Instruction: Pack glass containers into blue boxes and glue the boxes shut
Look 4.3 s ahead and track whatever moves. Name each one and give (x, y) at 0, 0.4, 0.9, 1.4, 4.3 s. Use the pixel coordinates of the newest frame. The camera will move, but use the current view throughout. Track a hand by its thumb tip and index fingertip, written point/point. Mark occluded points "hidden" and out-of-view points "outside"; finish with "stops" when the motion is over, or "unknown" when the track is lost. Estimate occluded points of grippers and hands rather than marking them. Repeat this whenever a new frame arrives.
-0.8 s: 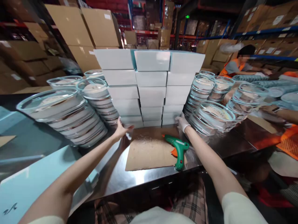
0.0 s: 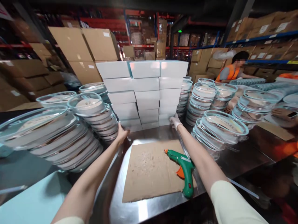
light blue cardboard box: (33, 202) (33, 202) (33, 202) (33, 202) (139, 206)
left hand: (130, 130)/(126, 122) (131, 129)/(125, 119) (132, 123)/(124, 115) (131, 116)/(129, 114) outside/(93, 220)

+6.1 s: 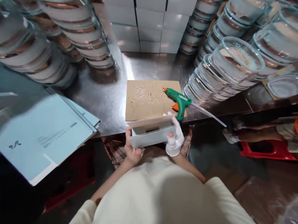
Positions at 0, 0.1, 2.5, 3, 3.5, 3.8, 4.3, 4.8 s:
green hot glue gun: (179, 101) (179, 101) (199, 110) (193, 116) (187, 120) (182, 103) (177, 101) (177, 101)
light blue cardboard box: (152, 133) (154, 134) (154, 133) (155, 133) (152, 132) (149, 131) (155, 135) (151, 140)
right hand: (169, 133)/(167, 121) (169, 128)/(172, 118) (187, 117)/(184, 117) unknown

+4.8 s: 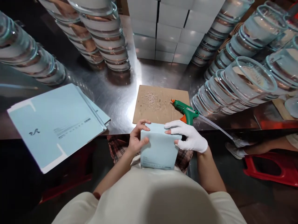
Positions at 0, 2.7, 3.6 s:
light blue cardboard box: (159, 146) (170, 119) (150, 125)
left hand: (148, 138)/(147, 132) (173, 139)/(154, 108) (141, 140)/(134, 124)

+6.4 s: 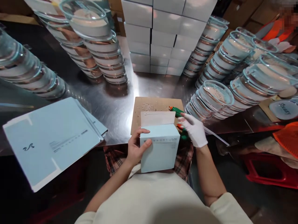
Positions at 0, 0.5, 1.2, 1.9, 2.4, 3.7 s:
light blue cardboard box: (159, 146) (154, 149) (172, 83) (175, 85) stops
light blue cardboard box: (52, 141) (52, 141) (52, 141) (52, 141) (112, 126) (157, 142)
left hand: (150, 140)/(147, 135) (145, 138)/(144, 136) (168, 88)/(157, 80) unknown
right hand: (178, 119)/(178, 118) (166, 143)/(160, 136) (195, 129)/(197, 121) (181, 128)/(189, 127) (179, 124)/(181, 119) (173, 148)/(165, 139)

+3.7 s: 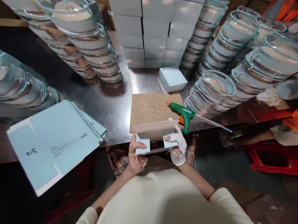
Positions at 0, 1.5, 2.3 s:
left hand: (145, 155)/(142, 141) (157, 137)/(153, 130) (146, 142)/(144, 135)

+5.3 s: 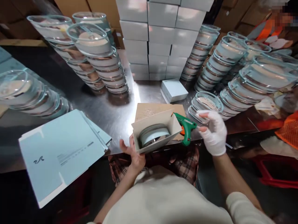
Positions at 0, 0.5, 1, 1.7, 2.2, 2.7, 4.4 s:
green hot glue gun: (185, 125) (185, 125) (185, 126) (181, 134) (174, 137) (185, 124) (187, 123)
light blue cardboard box: hidden (152, 139) (150, 135) (159, 151) (157, 150) (156, 148) hidden
right hand: (191, 134)/(191, 119) (173, 129)/(177, 119) (186, 133)/(187, 135) (175, 149)/(177, 148) (170, 150)/(174, 147) (185, 126)/(184, 133) (190, 122)/(187, 116)

